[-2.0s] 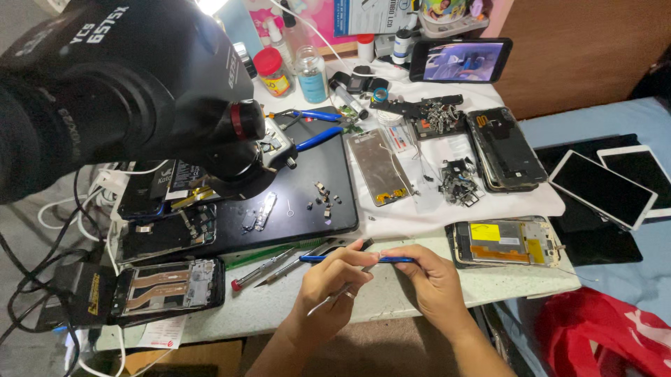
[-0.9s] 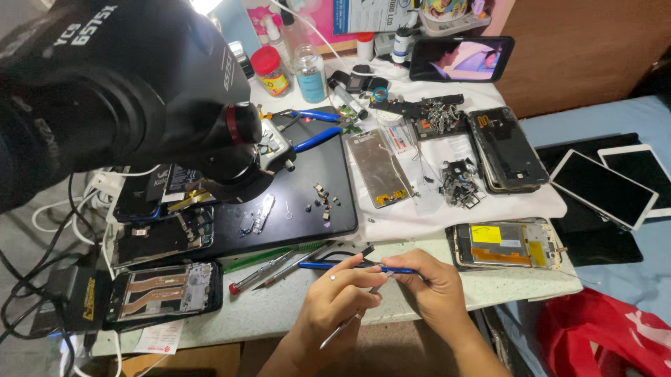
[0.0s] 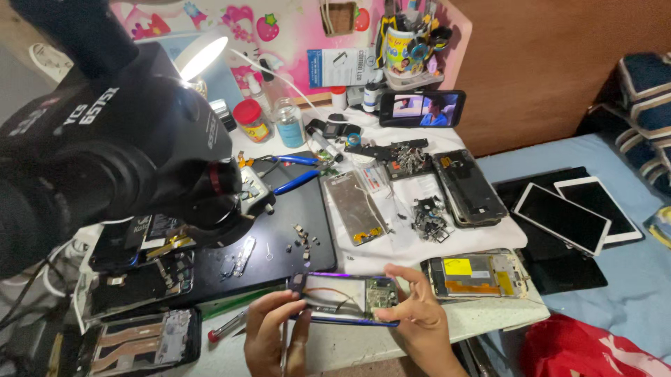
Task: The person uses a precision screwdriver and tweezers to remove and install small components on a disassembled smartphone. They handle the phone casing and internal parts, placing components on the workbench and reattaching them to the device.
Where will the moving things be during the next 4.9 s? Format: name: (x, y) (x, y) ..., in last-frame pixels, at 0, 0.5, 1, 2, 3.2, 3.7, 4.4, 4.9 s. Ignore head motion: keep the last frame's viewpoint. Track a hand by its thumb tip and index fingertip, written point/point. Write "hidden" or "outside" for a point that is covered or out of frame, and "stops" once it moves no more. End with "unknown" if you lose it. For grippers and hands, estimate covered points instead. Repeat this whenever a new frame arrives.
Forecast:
blue opened smartphone frame: (344, 298) (344, 287) (345, 293) (362, 278) (362, 287) (358, 292) (346, 296) (342, 304)
thin metal pry tool: (284, 343) (301, 371) outside (356, 355) (342, 336) (339, 328) (331, 310) (331, 300)
left hand: (305, 313)/(300, 305) (318, 317)/(313, 318) (331, 338)/(326, 331) (370, 344)/(365, 335) (362, 332)/(359, 326) (346, 341)/(338, 330) (311, 349)/(322, 321) (317, 321)/(327, 295)
right hand: (389, 319)/(384, 315) (404, 300)/(397, 249) (393, 288)/(389, 256) (408, 282)/(407, 252) (408, 280)/(403, 251) (398, 286)/(400, 253) (362, 287)/(378, 261) (358, 286)/(370, 265)

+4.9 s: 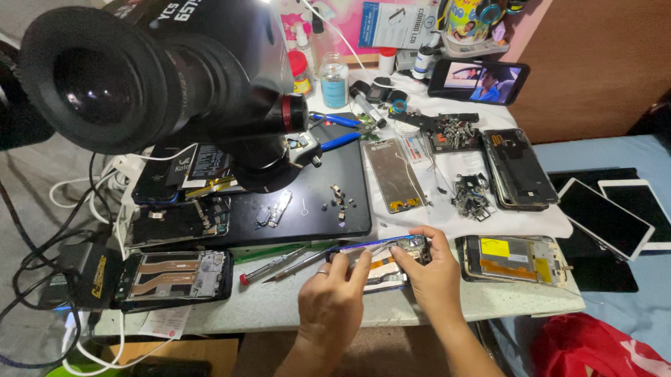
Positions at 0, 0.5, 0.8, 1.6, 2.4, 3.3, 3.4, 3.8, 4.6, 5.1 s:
blue opened smartphone frame: (377, 264) (378, 260) (377, 261) (378, 263) (384, 263) (431, 262) (446, 267) (448, 295) (412, 206) (406, 173)
thin metal pry tool: (369, 259) (378, 253) (376, 251) hidden (336, 298) (369, 294) (373, 294) (385, 292) (368, 233) (378, 198)
left hand: (353, 277)/(365, 253) (356, 288)/(372, 251) (365, 274)/(370, 257) (355, 275)/(364, 261) (342, 292)/(350, 275) (404, 315)/(409, 301) (407, 326)/(402, 294) (398, 298)/(400, 292) (397, 241)/(389, 226) (404, 204)/(394, 186)
right hand: (394, 249)/(408, 230) (395, 246)/(410, 234) (390, 248)/(407, 230) (397, 249)/(408, 231) (434, 246)/(421, 219) (431, 288)/(426, 266) (451, 285)/(448, 266) (446, 310)/(444, 291) (424, 336)/(432, 328) (407, 324)/(408, 310)

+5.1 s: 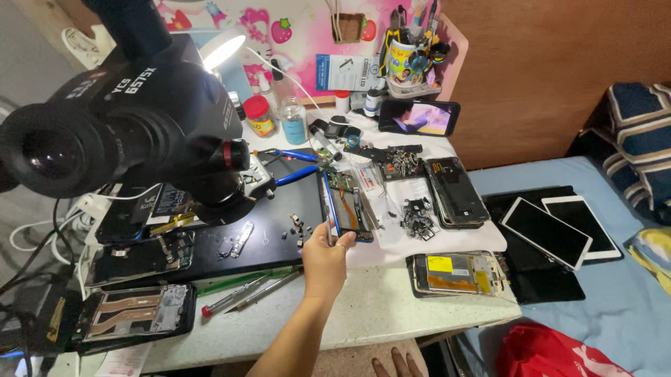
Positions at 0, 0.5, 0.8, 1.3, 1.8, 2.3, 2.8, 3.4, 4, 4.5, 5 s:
thin metal pry tool: (329, 230) hidden hidden hidden hidden hidden hidden hidden (299, 283) (307, 290) (266, 284)
black smartphone body: hidden hidden hidden hidden hidden hidden hidden (537, 317) (332, 267) (341, 276) (363, 295)
black phone back cover with Eiffel Tower design: hidden hidden hidden hidden hidden hidden hidden (537, 317) (332, 267) (341, 276) (363, 295)
left hand: (352, 234)/(344, 218) (344, 238)/(329, 214) (351, 252)/(352, 238) (368, 294)/(364, 293) (350, 352)/(355, 342) (350, 349)/(353, 340) (349, 349)/(352, 341) (322, 340)/(320, 332) (317, 288)/(321, 269) (326, 301)/(322, 282) (270, 291)/(290, 292)
right hand: (372, 354)/(373, 339) (375, 354)/(375, 338) (379, 358)/(378, 340) outside/(504, 370) (533, 323)/(546, 309) (544, 312)/(557, 297) (566, 316)/(583, 298) (528, 317)/(533, 287) (360, 270)/(340, 268) (347, 297)/(359, 261) (333, 309)/(378, 262)

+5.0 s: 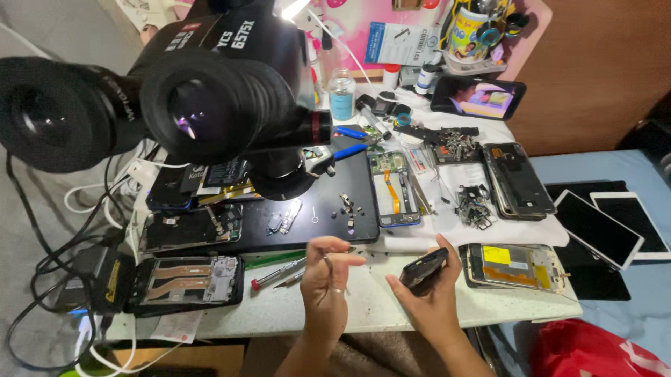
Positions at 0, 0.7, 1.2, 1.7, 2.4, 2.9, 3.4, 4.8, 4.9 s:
thin metal pry tool: (338, 252) (352, 283) (372, 277) (368, 254) (381, 287) (361, 271) (349, 288) (386, 259) (391, 261)
black smartphone body: (424, 270) (417, 275) (419, 279) (420, 271) (438, 246) (440, 248) (423, 261) (430, 255) (430, 255)
black phone back cover with Eiffel Tower design: (424, 270) (417, 275) (419, 279) (420, 271) (440, 246) (442, 248) (423, 259) (430, 253) (430, 253)
left hand: (343, 260)/(360, 262) (389, 278)/(385, 271) (403, 278)/(397, 269) (389, 257)/(385, 250) (380, 285)/(385, 250) (379, 270)/(386, 264) (378, 283)/(378, 276) (398, 264)/(409, 258) (395, 269)/(409, 263)
right hand: (390, 282)/(441, 238) (391, 290)/(438, 243) (390, 292)/(432, 247) (390, 289)/(433, 242) (447, 248)/(467, 222) (444, 250)/(469, 224) (438, 260)/(439, 244) (458, 258)/(423, 249) (456, 259)/(425, 250)

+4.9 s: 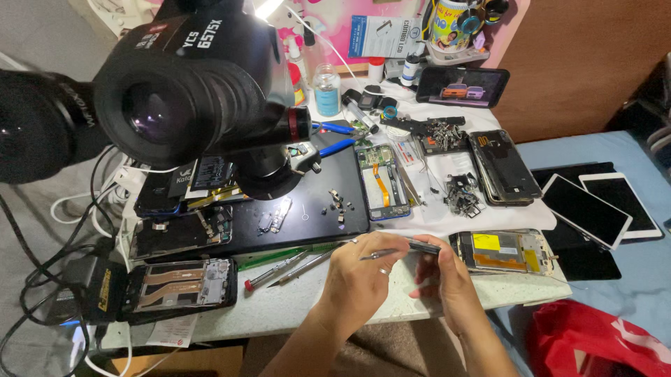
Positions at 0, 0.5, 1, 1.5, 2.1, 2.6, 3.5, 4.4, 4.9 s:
thin metal pry tool: (382, 253) (388, 332) (391, 353) (381, 352) (393, 362) (386, 369) (357, 348) (293, 312) (313, 316)
black smartphone body: (421, 246) (413, 261) (414, 261) (413, 263) (409, 261) (407, 261) (401, 262) (403, 278) (434, 251)
black phone back cover with Eiffel Tower design: (421, 244) (417, 257) (413, 258) (411, 260) (408, 260) (403, 260) (393, 261) (355, 253) (365, 263)
left hand: (386, 261)/(399, 254) (399, 296)/(406, 280) (400, 330)/(403, 314) (398, 321)/(403, 305) (404, 308)/(395, 303) (398, 304)/(387, 308) (382, 303)/(379, 300) (331, 279)/(336, 290) (342, 274)/(336, 270)
right hand: (448, 249)/(418, 241) (458, 264)/(415, 245) (433, 265)/(401, 247) (438, 252)/(398, 249) (437, 253)/(393, 253) (434, 252)/(391, 253) (434, 257)/(393, 252) (400, 293)/(409, 257) (454, 252)/(440, 235)

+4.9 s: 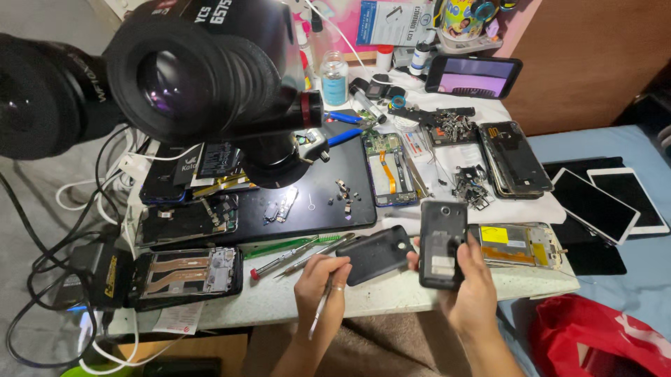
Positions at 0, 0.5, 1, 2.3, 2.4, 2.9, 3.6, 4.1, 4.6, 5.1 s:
thin metal pry tool: (320, 307) (361, 324) (292, 317) (287, 307) (287, 307) (325, 308) (326, 311) (323, 314) (324, 311) (331, 304)
black smartphone body: (442, 244) (432, 247) (331, 262) (336, 253) (338, 253) (381, 275) (389, 265) (387, 264) stops
black phone back cover with Eiffel Tower design: (375, 254) (383, 250) (390, 250) (517, 139) (517, 155) stops
left hand: (349, 266)/(343, 261) (374, 282)/(369, 276) (322, 274)/(328, 270) (324, 264)/(327, 272) (326, 264)/(327, 274) (359, 276)/(354, 276) (353, 268)/(354, 263) (351, 268)/(352, 263) (348, 266)/(348, 264) (343, 261)/(344, 260)
right hand: (463, 245)/(449, 228) (445, 253)/(437, 233) (377, 278)/(373, 252) (501, 159)/(512, 151) (497, 163)/(501, 160) (400, 254)/(392, 235) (433, 246)/(414, 232) (429, 249)/(414, 234) (418, 261)/(413, 228) (404, 277)/(411, 226)

